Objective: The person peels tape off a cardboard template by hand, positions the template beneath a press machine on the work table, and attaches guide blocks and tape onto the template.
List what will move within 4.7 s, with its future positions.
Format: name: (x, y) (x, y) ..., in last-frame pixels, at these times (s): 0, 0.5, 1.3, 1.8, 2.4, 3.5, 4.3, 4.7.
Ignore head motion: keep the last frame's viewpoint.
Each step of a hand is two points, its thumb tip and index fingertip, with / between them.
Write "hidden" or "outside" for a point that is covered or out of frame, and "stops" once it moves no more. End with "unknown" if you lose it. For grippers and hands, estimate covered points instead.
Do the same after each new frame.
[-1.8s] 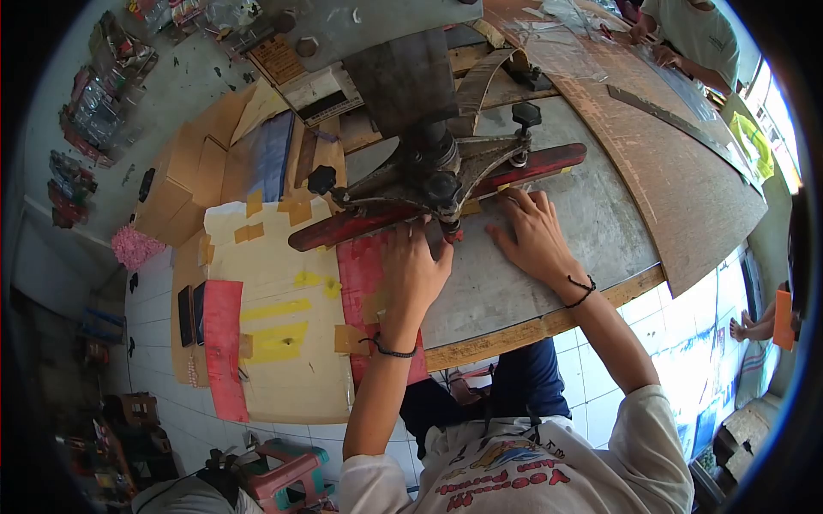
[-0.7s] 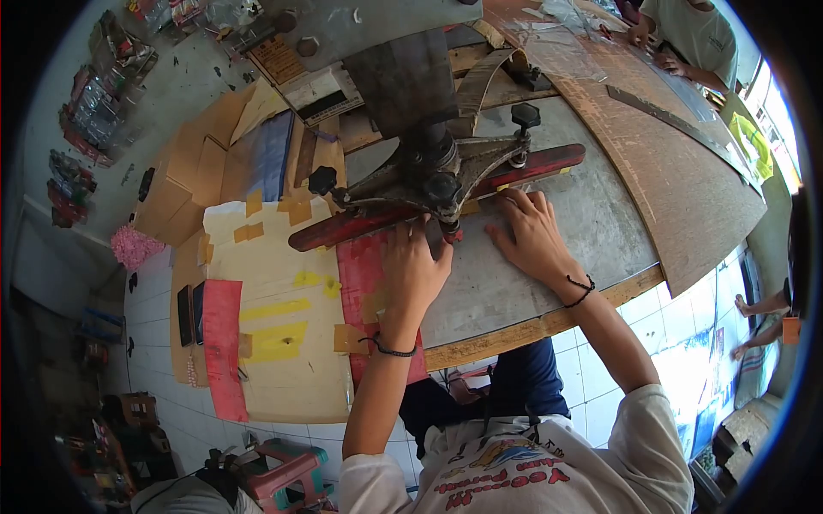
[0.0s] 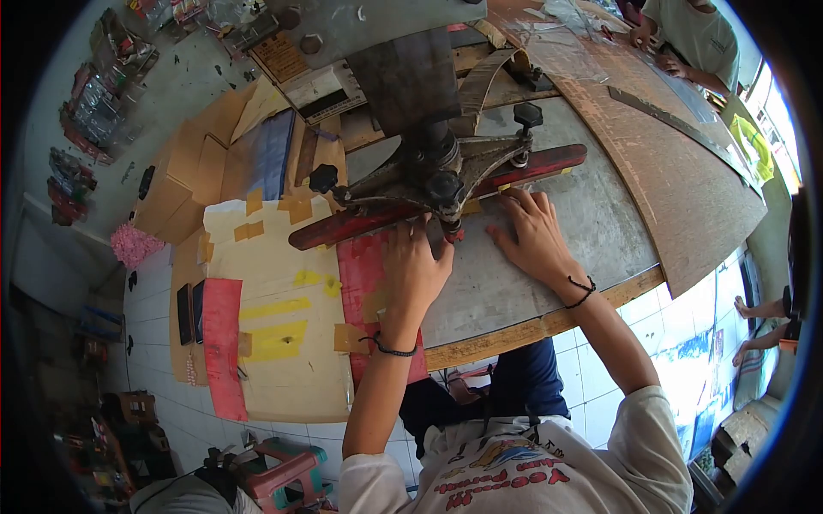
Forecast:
left hand: (444, 244)/(425, 217) (445, 240)/(427, 214) (444, 241)/(425, 215) (444, 240)/(425, 215) (444, 241)/(425, 215) (444, 240)/(426, 215) (445, 240)/(429, 217) (452, 245)/(439, 229)
right hand: (496, 227)/(503, 198) (495, 228)/(502, 199) (496, 223)/(508, 192) (496, 220)/(508, 194) (495, 220)/(507, 193) (495, 220)/(506, 192) (495, 224)/(503, 195) (480, 239)/(475, 214)

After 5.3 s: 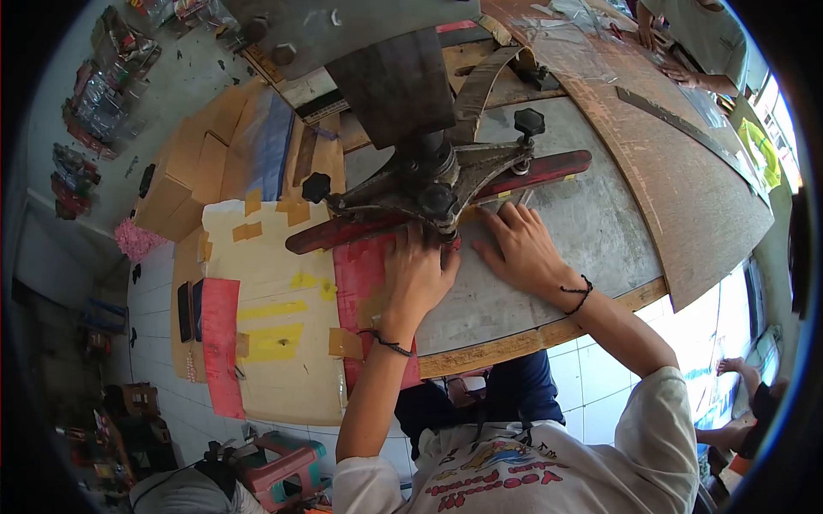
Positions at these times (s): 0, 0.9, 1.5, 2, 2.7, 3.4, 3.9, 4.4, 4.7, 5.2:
left hand: (452, 252)/(435, 236) (452, 249)/(443, 240) (448, 250)/(436, 237) (452, 240)/(439, 228) (449, 239)/(434, 239) (451, 241)/(435, 233) (454, 242)/(431, 218) (454, 244)/(423, 220) (449, 243)/(433, 239) (449, 246)/(428, 224)
right hand: (481, 246)/(485, 215) (477, 240)/(476, 207) (475, 249)/(469, 226) (466, 248)/(459, 207) (466, 240)/(471, 201) (466, 236)/(482, 195) (470, 237)/(490, 193) (474, 240)/(492, 198) (465, 249)/(466, 208) (477, 240)/(492, 200)

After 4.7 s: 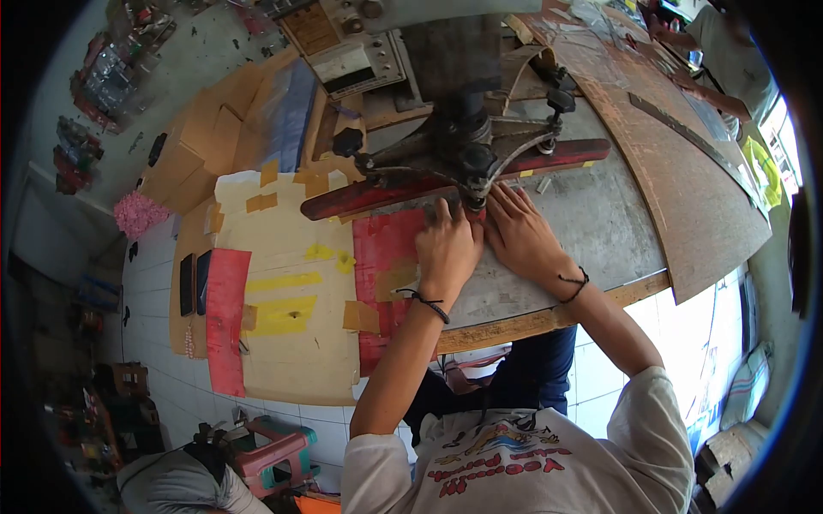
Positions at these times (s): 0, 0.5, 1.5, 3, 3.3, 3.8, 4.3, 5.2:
clear plastic sheet: hidden hidden hidden (272, 107) (272, 107) (274, 106) (255, 126) (23, 194)
left hand: (471, 222)/(455, 217) (470, 224)/(451, 202) (472, 224)/(451, 197) (264, 144)/(255, 149) (284, 144)/(271, 154) (280, 131)/(277, 138) (249, 150)/(239, 157) unknown
right hand: (487, 228)/(489, 189) (498, 220)/(513, 183) (549, 208)/(544, 191) (544, 206)/(546, 195) (543, 206)/(544, 196) (542, 205)/(543, 197) (542, 204)/(543, 195) (560, 198)/(562, 193)

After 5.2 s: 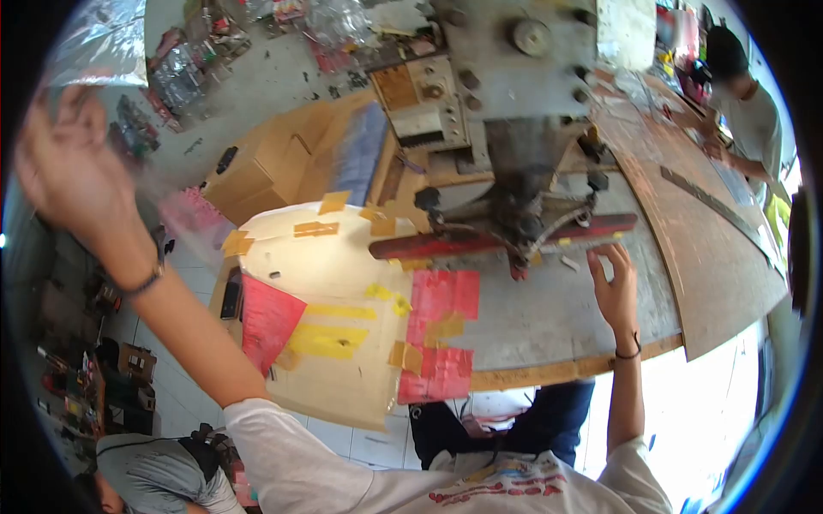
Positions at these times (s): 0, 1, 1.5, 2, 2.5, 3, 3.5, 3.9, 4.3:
cardboard template with red and yellow tape: (347, 315) (347, 315) (347, 315) (347, 315) (347, 315) (356, 320) (367, 321) stops
clear plastic sheet: (135, 148) (478, 312) (477, 307) (325, 176) (325, 178) (314, 224) (322, 208) (328, 195) (307, 175)
right hand: (591, 263)/(593, 258) (542, 271)/(550, 260) (546, 274)/(558, 260) (547, 352)/(544, 342) (542, 330)/(536, 328) (534, 327)/(534, 325) (533, 321)/(531, 321) (529, 312)/(526, 313) (529, 307)/(526, 309)

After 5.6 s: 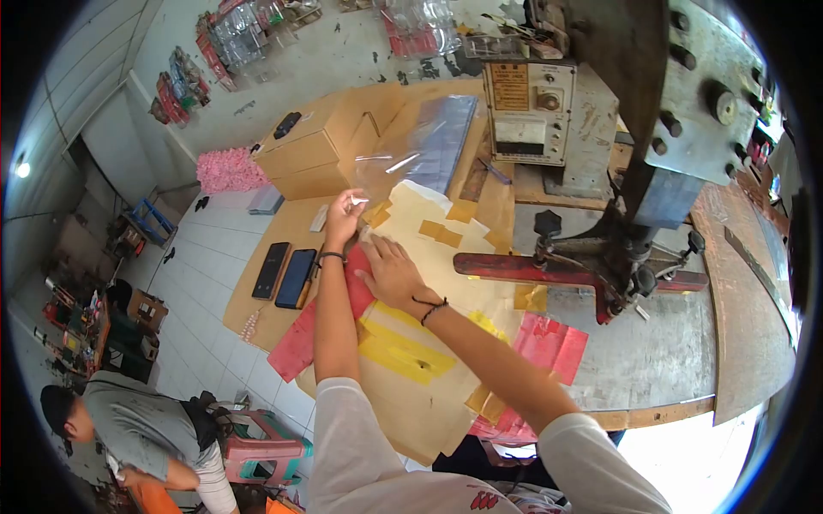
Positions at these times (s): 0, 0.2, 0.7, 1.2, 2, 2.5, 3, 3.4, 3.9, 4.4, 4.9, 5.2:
cardboard template with red and yellow tape: (424, 328) (425, 330) (427, 333) (427, 331) (422, 332) (419, 332) (427, 320) (421, 325) (409, 359) (400, 396) (413, 420) (438, 427)
left hand: (364, 202)/(362, 190) (364, 202)/(363, 192) (365, 199)/(364, 191) (367, 195)/(366, 188) (345, 161)/(346, 153) (371, 227)/(359, 223) (364, 260)/(362, 250) (340, 252)/(337, 228) (301, 309)/(304, 291) (288, 379)/(293, 367) (301, 416)/(306, 409) (321, 420)/(325, 414)

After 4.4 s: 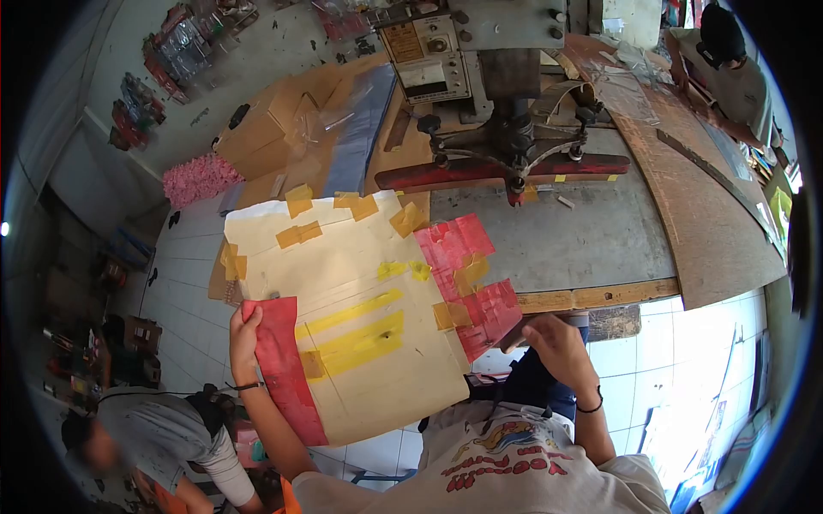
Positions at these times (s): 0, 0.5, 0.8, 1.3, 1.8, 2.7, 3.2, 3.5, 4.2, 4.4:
cardboard template with red and yellow tape: (360, 315) (375, 335) (398, 336) (461, 326) (457, 312) (465, 318) stops
small metal guide block: (566, 202) (566, 202) (566, 202) (566, 202) (566, 202) (517, 207) (363, 328) (364, 331) hidden hidden
left hand: (259, 307)/(263, 297) (277, 345)/(281, 340) (291, 340)/(295, 336) (342, 312)/(345, 304) (351, 303)/(349, 282) (361, 320)/(356, 296) (364, 319)/(359, 296) (363, 319)/(359, 292) (351, 310)/(354, 293) (352, 313)/(353, 296)
right hand: (526, 330)/(531, 330) (505, 358)/(497, 343) (525, 351)/(520, 320) (603, 320)/(599, 296) (614, 253)/(608, 245) (530, 208)/(530, 204) (382, 319)/(377, 308) (372, 328)/(372, 316) (370, 331)/(371, 316) (364, 324)/(365, 314)

